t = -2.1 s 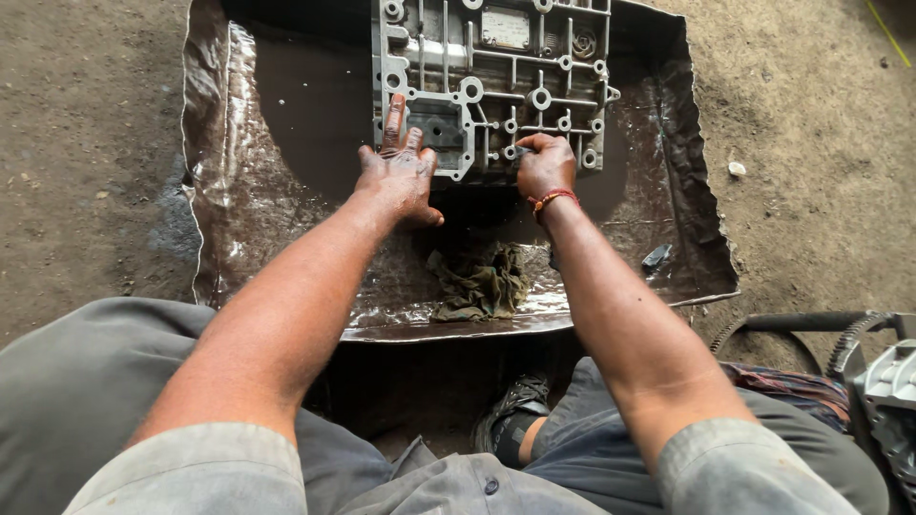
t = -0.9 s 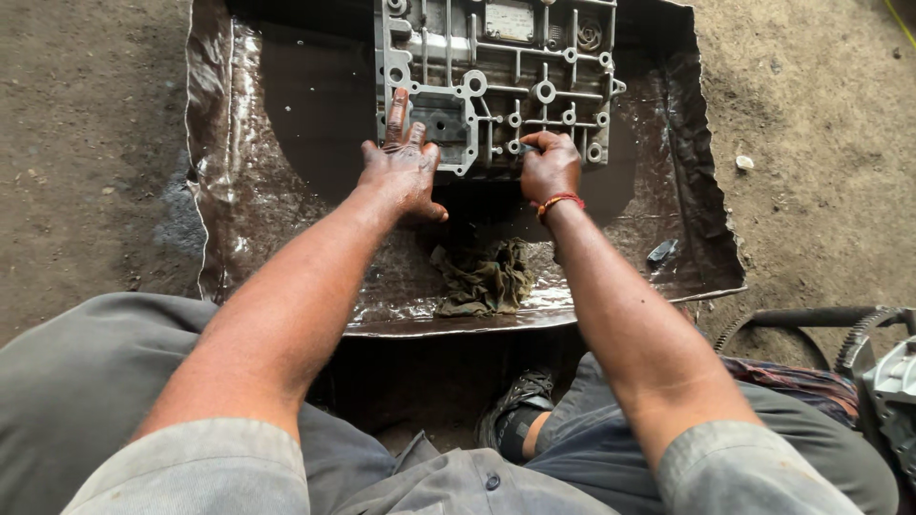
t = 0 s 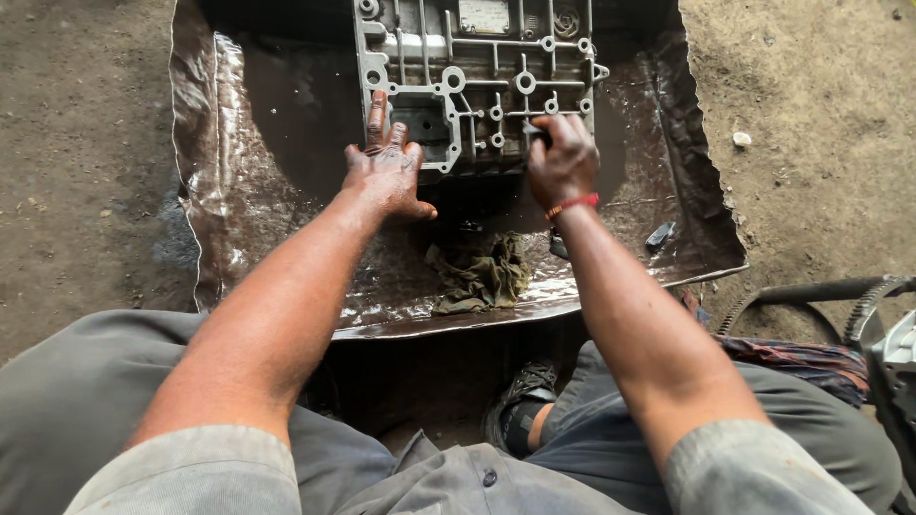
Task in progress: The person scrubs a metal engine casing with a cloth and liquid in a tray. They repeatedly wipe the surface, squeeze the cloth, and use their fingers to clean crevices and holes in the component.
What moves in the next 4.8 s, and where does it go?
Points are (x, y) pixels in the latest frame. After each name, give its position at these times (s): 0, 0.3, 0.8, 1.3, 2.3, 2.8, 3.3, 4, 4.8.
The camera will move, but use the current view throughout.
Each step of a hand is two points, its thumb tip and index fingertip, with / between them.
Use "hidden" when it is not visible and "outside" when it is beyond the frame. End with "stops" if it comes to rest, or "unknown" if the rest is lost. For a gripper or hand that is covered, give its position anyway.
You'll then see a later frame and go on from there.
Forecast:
small grey sandpaper piece: (534, 132) (527, 127) (517, 120) (506, 139) (482, 111) (481, 113) (486, 118) (501, 144) (490, 124)
right hand: (538, 140)/(536, 129) (514, 146)/(506, 133) (530, 127)/(528, 116) (510, 139)/(513, 132) (494, 116)/(493, 115) (492, 115)/(491, 114) (495, 131)/(496, 129) (506, 145)/(515, 145) (495, 131)/(496, 133)

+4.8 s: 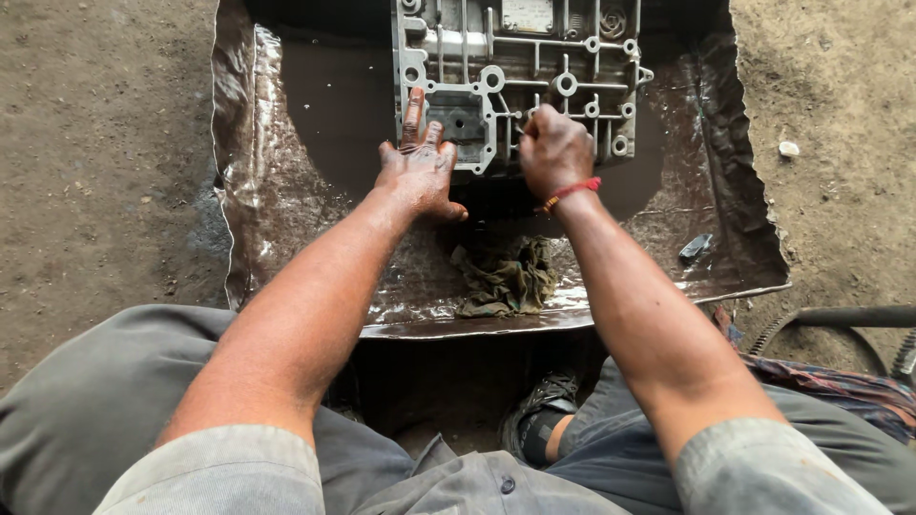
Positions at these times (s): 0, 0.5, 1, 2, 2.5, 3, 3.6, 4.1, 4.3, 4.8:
small grey sandpaper piece: (525, 126) (487, 195) (456, 250) stops
olive-green wet cloth: (518, 272) (507, 259) (550, 249) (578, 211) (621, 177) (629, 176) (574, 118) (557, 180) (554, 197) outside
left hand: (460, 217)/(440, 155) (466, 210)/(443, 144) (468, 218)/(442, 154) (464, 220)/(439, 162) (468, 223)/(439, 164) (461, 213)/(436, 153) (537, 103)/(504, 93) (555, 181)/(556, 162) (539, 190)/(547, 167) (488, 193)/(476, 119)
right hand: (529, 133)/(530, 135) (500, 232)/(501, 224) (589, 206)/(592, 210) (591, 197)/(599, 192) (613, 174)/(632, 148) (652, 158)/(655, 149) (629, 108)/(624, 89) (593, 165)/(523, 163) (573, 175)/(547, 148) (596, 1)/outside

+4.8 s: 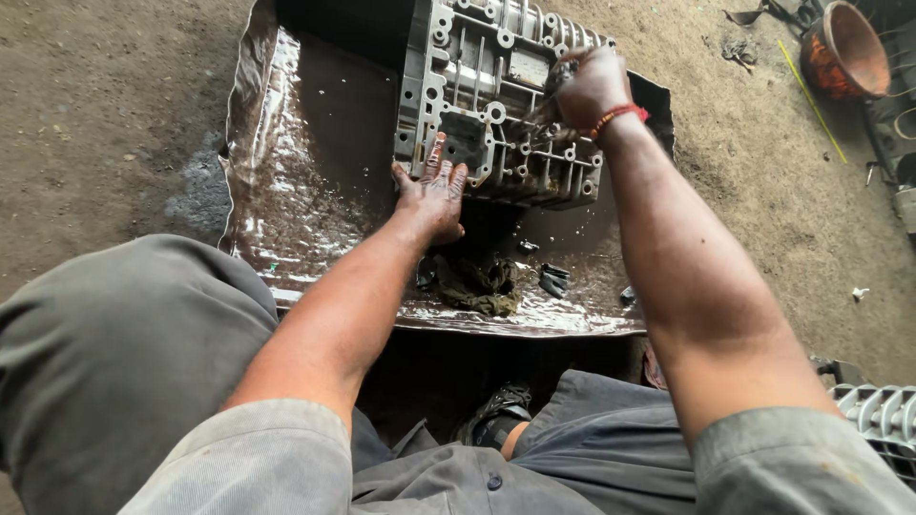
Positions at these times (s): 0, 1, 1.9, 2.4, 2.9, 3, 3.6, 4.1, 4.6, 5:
olive-green wet cloth: (561, 77) (510, 166) (481, 213) (546, 229) (400, 201) (392, 183) (345, 114) (341, 97) (338, 97) (358, 90)
left hand: (463, 230)/(459, 166) (460, 241)/(457, 173) (495, 235)/(480, 197) (390, 240)/(385, 231) (382, 199)/(386, 197) (362, 173)/(364, 180) (338, 34)/(340, 40) (342, 133)/(333, 115) (365, 151)/(350, 134) (367, 53)/(352, 65)
right hand: (567, 91)/(553, 72) (495, 173)/(498, 137) (510, 205)/(496, 209) (566, 207)/(558, 218) (418, 186)/(415, 184) (428, 154)/(434, 145) (441, 138)/(471, 87) (443, 140)/(464, 86) (446, 143)/(465, 89) (459, 154)/(481, 105)

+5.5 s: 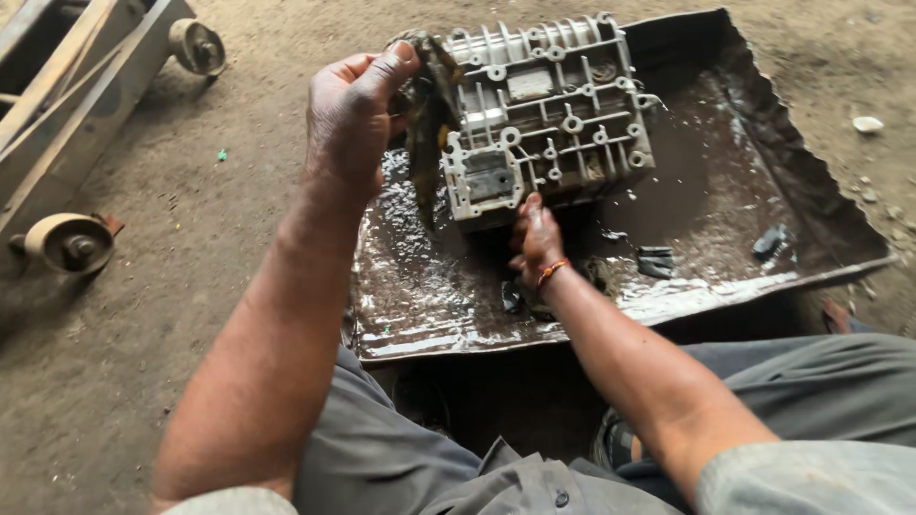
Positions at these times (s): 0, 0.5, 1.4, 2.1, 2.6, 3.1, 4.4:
olive-green wet cloth: (426, 114) (518, 221) (515, 231) (564, 87) (547, 72) (548, 162) (581, 170)
left hand: (408, 57)/(417, 75) (495, 215)/(490, 194) (513, 248)/(519, 239) (470, 255)/(477, 212) (472, 275)/(467, 216) (482, 282)/(470, 220) (486, 281)/(472, 219)
right hand: (536, 195)/(523, 209) (562, 179)/(501, 189) (546, 210)/(493, 213) (572, 96)/(558, 79) (547, 78)/(539, 75) (534, 177)/(538, 138) (590, 159)/(593, 158)

